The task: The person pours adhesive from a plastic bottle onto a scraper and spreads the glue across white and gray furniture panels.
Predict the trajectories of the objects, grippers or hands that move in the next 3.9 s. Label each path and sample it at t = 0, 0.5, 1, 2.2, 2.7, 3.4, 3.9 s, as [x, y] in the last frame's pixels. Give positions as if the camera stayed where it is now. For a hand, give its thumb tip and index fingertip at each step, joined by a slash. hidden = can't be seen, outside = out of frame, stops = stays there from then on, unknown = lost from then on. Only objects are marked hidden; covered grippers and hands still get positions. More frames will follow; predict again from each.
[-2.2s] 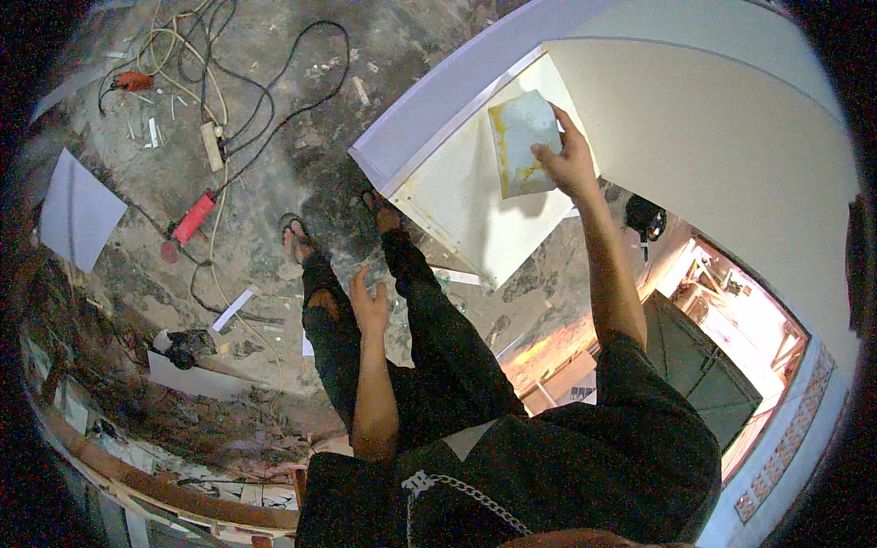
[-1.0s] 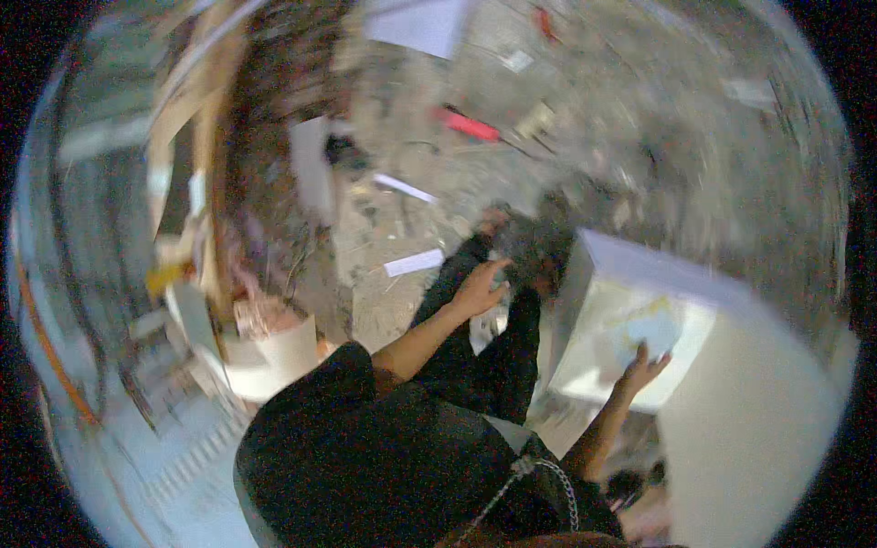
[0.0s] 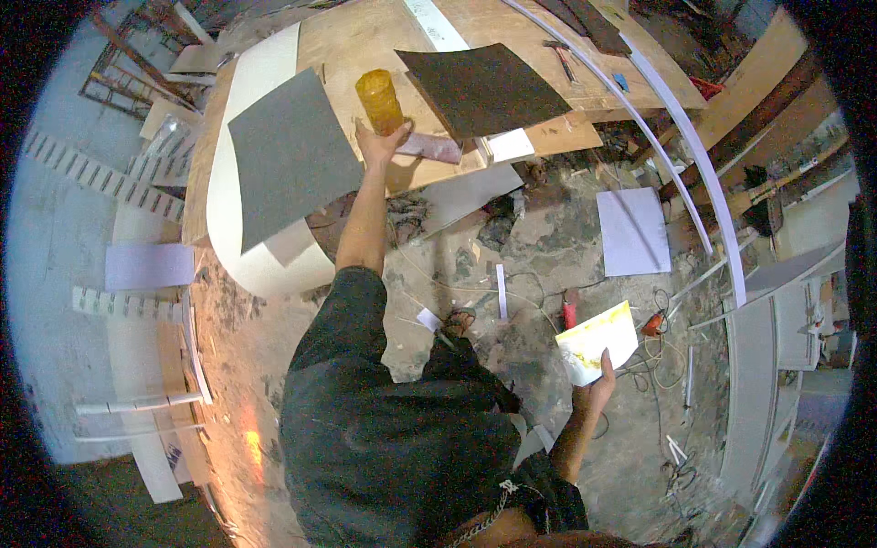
white glue-stained scraper card: [598, 341] [611, 310] [650, 455] [644, 493] [668, 544] [663, 534] [662, 536]
cut plastic bottle of yellow glue: [381, 104] [443, 138] [641, 299] [688, 535] outside outside outside
left hand: [400, 129]/[358, 120] [456, 155]/[457, 115] [657, 375]/[688, 351] [702, 525]/outside outside outside outside
right hand: [607, 354]/[600, 343] [612, 324]/[617, 322] [645, 461]/[647, 460] [653, 487]/[642, 487] [674, 540]/[659, 543] [669, 531]/[658, 531] [669, 532]/[657, 532]

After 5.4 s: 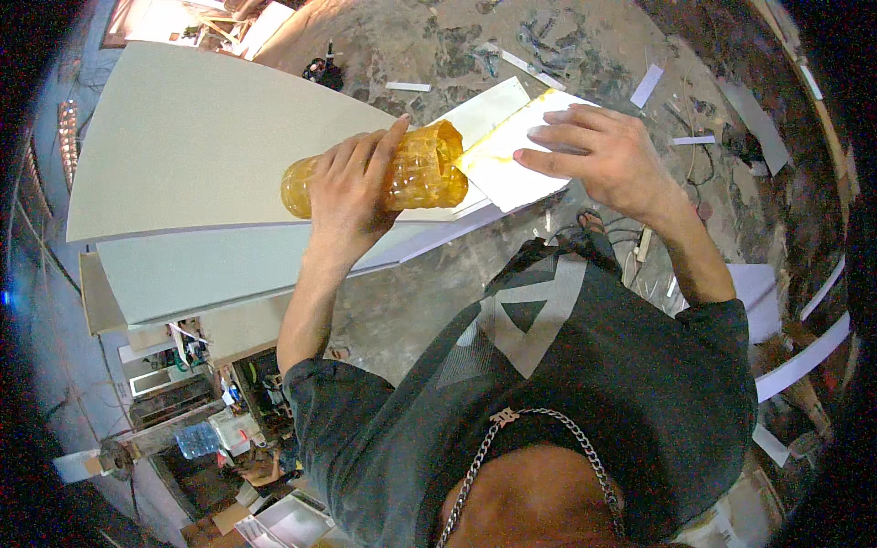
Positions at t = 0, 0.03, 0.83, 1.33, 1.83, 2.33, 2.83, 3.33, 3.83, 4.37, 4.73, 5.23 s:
white glue-stained scraper card: [521, 151] [519, 150] [522, 141] [528, 121] [521, 221] [516, 207] [530, 201] [527, 198] [527, 197] [529, 197] [494, 221] [511, 203]
cut plastic bottle of yellow glue: [380, 173] [378, 173] [406, 166] [462, 193] [424, 270] [445, 269] [469, 275] [464, 289] [467, 287] [463, 277] [459, 276] [458, 290]
left hand: [394, 196]/[406, 120] [395, 196]/[406, 120] [421, 191]/[410, 120] [469, 223]/[440, 170] [427, 270]/[412, 243] [458, 265]/[451, 252] [456, 259]/[468, 257] [468, 287]/[463, 269] [457, 269]/[469, 273] [467, 280]/[460, 260] [449, 260]/[461, 262] [459, 292]/[459, 275]
right hand: [574, 160]/[527, 152] [571, 161]/[525, 154] [574, 143]/[531, 141] [551, 125]/[547, 115] [525, 224]/[528, 219] [528, 221]/[521, 205] [545, 212]/[526, 201] [540, 209]/[524, 199] [543, 207]/[524, 198] [541, 214]/[526, 196] [503, 238]/[492, 220] [519, 220]/[513, 202]

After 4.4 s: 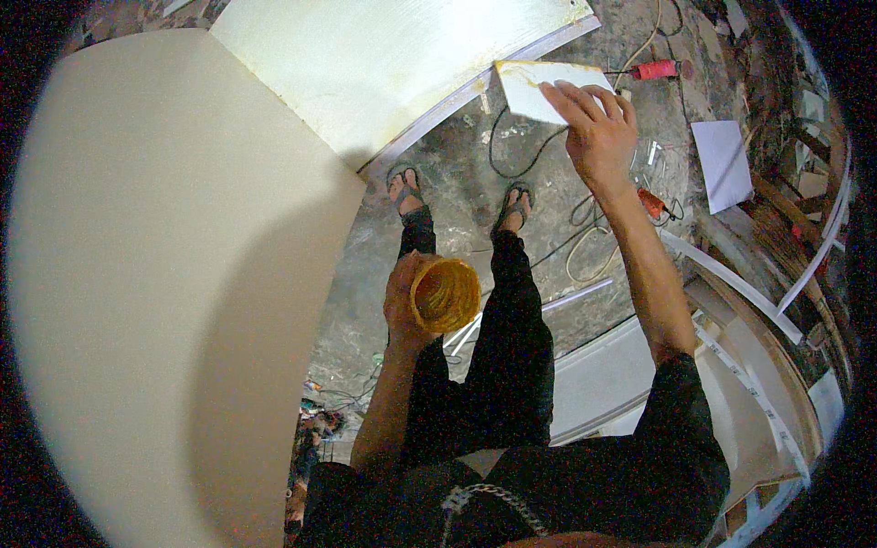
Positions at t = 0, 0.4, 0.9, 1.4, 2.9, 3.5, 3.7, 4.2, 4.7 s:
white glue-stained scraper card: [545, 89] [469, 157] [509, 108] [535, 122] [567, 69] [555, 115] [548, 102] [561, 94] [640, 49]
cut plastic bottle of yellow glue: [443, 293] [440, 305] [434, 310] [441, 313] [451, 312] [429, 313] [423, 319] [406, 323] [414, 317]
left hand: [450, 293]/[417, 261] [401, 279]/[425, 268] [442, 315]/[418, 275] [445, 323]/[421, 276] [424, 299]/[434, 267] [406, 292]/[420, 269] [401, 290]/[416, 269] [378, 289]/[399, 274] [384, 277]/[412, 274]
right hand: [580, 124]/[544, 89] [504, 190]/[466, 156] [539, 147]/[515, 107] [572, 155]/[537, 119] [594, 95]/[571, 68] [569, 121]/[572, 116] [556, 114]/[556, 112] [567, 102]/[579, 97] [626, 88]/[636, 76]

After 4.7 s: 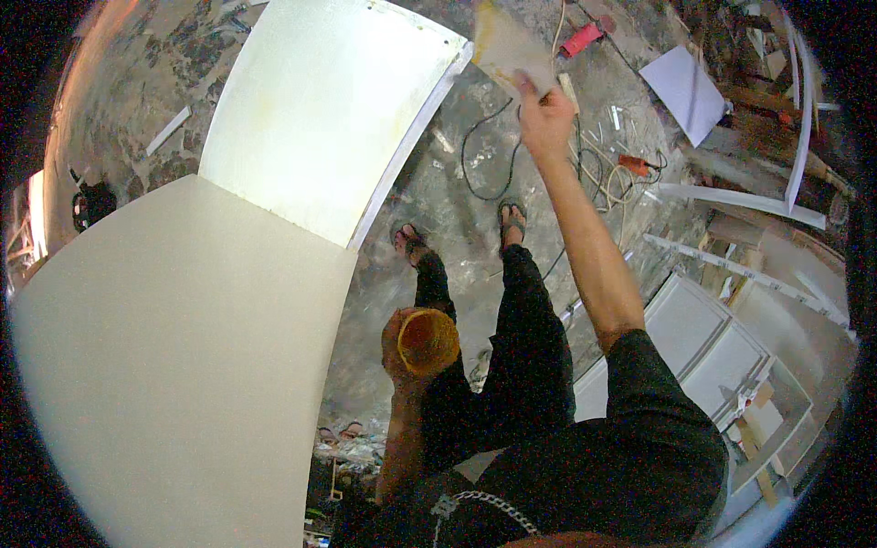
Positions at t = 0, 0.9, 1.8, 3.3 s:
white glue-stained scraper card: [511, 49] [465, 81] [565, 114] hidden
cut plastic bottle of yellow glue: [426, 342] [422, 344] [426, 324] hidden
left hand: [393, 318]/[414, 309] [414, 323]/[417, 318] [440, 331]/[400, 307] unknown
right hand: [516, 89]/[521, 74] [506, 98]/[474, 79] [592, 126]/[579, 115] unknown

